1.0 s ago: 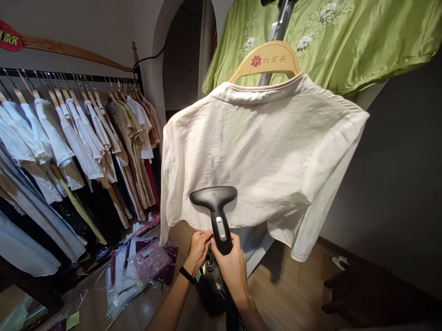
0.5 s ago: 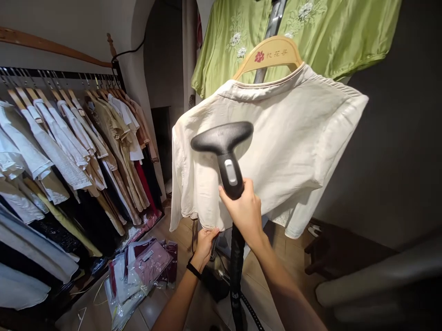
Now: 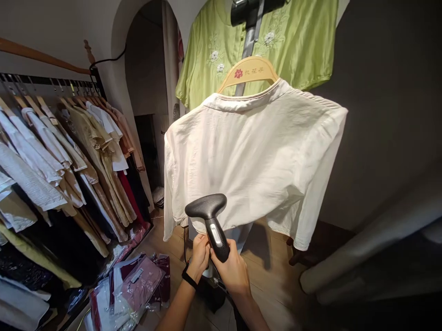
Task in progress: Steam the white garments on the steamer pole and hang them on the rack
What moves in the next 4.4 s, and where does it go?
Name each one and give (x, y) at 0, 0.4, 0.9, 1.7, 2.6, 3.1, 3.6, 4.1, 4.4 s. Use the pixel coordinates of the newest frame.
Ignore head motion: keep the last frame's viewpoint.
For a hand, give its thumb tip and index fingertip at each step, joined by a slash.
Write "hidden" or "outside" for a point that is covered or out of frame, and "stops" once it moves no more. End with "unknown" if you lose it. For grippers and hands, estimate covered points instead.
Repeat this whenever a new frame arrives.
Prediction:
black garment steamer head: (209, 215) (251, 168) (231, 214) (245, 173) (251, 159) (225, 167) (210, 212) (211, 175) (209, 208)
white cropped blouse on wooden hanger: (245, 161) (235, 163) (223, 163) (213, 164) (220, 165) (233, 162) (241, 158) (252, 161) (263, 164)
left hand: (213, 232)/(210, 233) (199, 222)/(203, 221) (221, 231)/(221, 232) (224, 238)/(225, 238) (225, 242)/(222, 241) (211, 233)/(211, 232) (213, 233)/(210, 234) (215, 238)/(214, 238) (217, 236)/(215, 233)
right hand: (215, 247)/(222, 243) (243, 204)/(258, 202) (233, 244)/(241, 242) (243, 208)/(253, 206) (245, 198)/(258, 196) (226, 204)/(236, 201) (216, 242)/(223, 238) (217, 211)/(225, 204) (218, 239)/(223, 235)

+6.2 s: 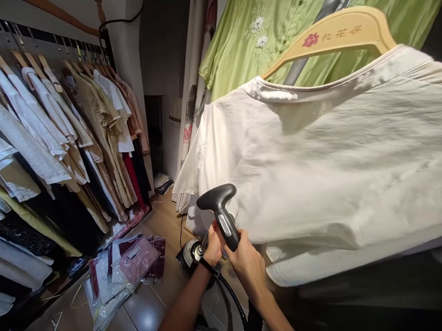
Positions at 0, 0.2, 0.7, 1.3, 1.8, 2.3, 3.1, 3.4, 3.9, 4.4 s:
black garment steamer head: (219, 206) (224, 194) (236, 199) (231, 201) (157, 201) (163, 190) (173, 172) (159, 196) (179, 150) (165, 163)
white cropped blouse on wooden hanger: (314, 170) (330, 170) (337, 173) (288, 162) (230, 153) (230, 156) (269, 150) (272, 159) (266, 153) (258, 153)
left hand: (224, 222)/(221, 222) (232, 232)/(230, 231) (239, 244)/(238, 244) (174, 197)/(176, 198) (124, 198)/(126, 196) (127, 207)/(133, 207) (129, 214)/(135, 214) (127, 203)/(130, 199) (114, 181)/(122, 177) (115, 184)/(122, 189)
right hand: (229, 239)/(234, 235) (234, 229)/(241, 222) (249, 236)/(255, 229) (231, 229)/(240, 226) (153, 228)/(161, 230) unknown

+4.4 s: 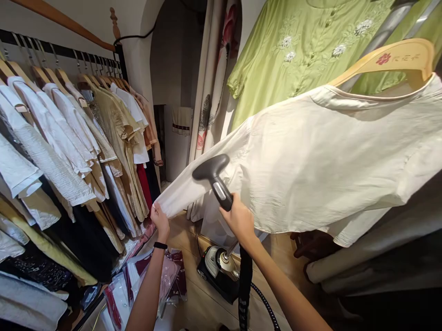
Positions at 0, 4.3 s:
black garment steamer head: (213, 176) (223, 171)
right hand: (223, 205)/(229, 198) (237, 200)/(241, 191)

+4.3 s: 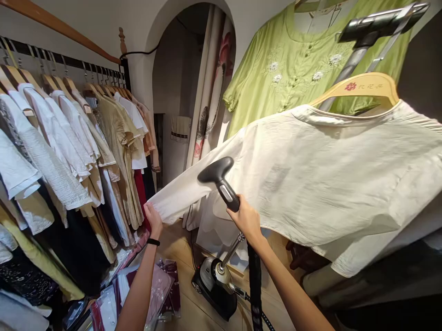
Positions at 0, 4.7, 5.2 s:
black garment steamer head: (219, 178) (190, 197) (229, 187)
right hand: (231, 206)/(236, 197) (203, 223)/(206, 214) (228, 215)/(237, 210)

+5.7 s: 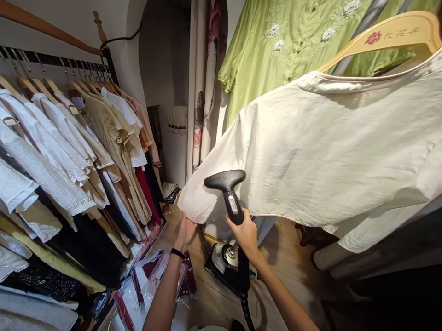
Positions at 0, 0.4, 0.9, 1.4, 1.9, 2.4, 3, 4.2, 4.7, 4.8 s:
black garment steamer head: (227, 188) (227, 191) (216, 216) (241, 165) (227, 187) (288, 154) (314, 222) outside outside outside
white cropped blouse on wooden hanger: (321, 152) (332, 153) (339, 155) (334, 150) (346, 150) (347, 157) (412, 166) (412, 166) outside outside
left hand: (190, 212)/(197, 209) (210, 225)/(209, 224) (205, 227)/(206, 228) (204, 202)/(199, 198) (181, 204)/(179, 204) (222, 210)/(215, 205) (256, 217)/(243, 211) (419, 268)/(369, 243) outside outside
right hand: (228, 215)/(236, 211) (229, 218)/(236, 215) (223, 240)/(226, 236) (236, 199)/(247, 194) (229, 213)/(235, 208) (275, 195)/(291, 190) (330, 256)/(329, 249) outside outside outside

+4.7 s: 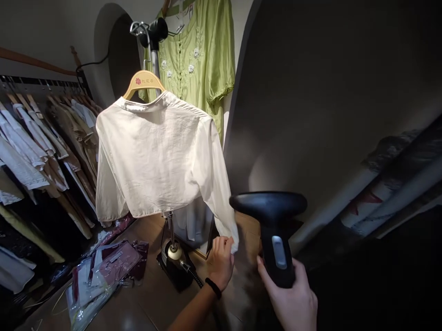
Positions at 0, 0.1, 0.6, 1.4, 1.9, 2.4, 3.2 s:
black garment steamer head: (271, 223) (258, 208) (208, 166) (226, 217) (224, 229) (229, 216) (287, 270)
white cropped blouse on wooden hanger: (157, 158) (154, 159) (146, 161) (110, 161) (99, 163) (88, 166) (85, 168)
left hand: (228, 248)/(235, 242) (241, 252)/(249, 246) (295, 284)/(304, 278) (248, 293)/(257, 278) (241, 311)/(251, 305) (236, 328)/(251, 327) (209, 300)/(224, 293)
right hand: (258, 256)/(276, 258) (260, 250)/(276, 244) (234, 208)/(241, 194) (256, 273)/(261, 255) (257, 292)/(261, 273) (231, 275)/(259, 266) (257, 316)/(286, 330)

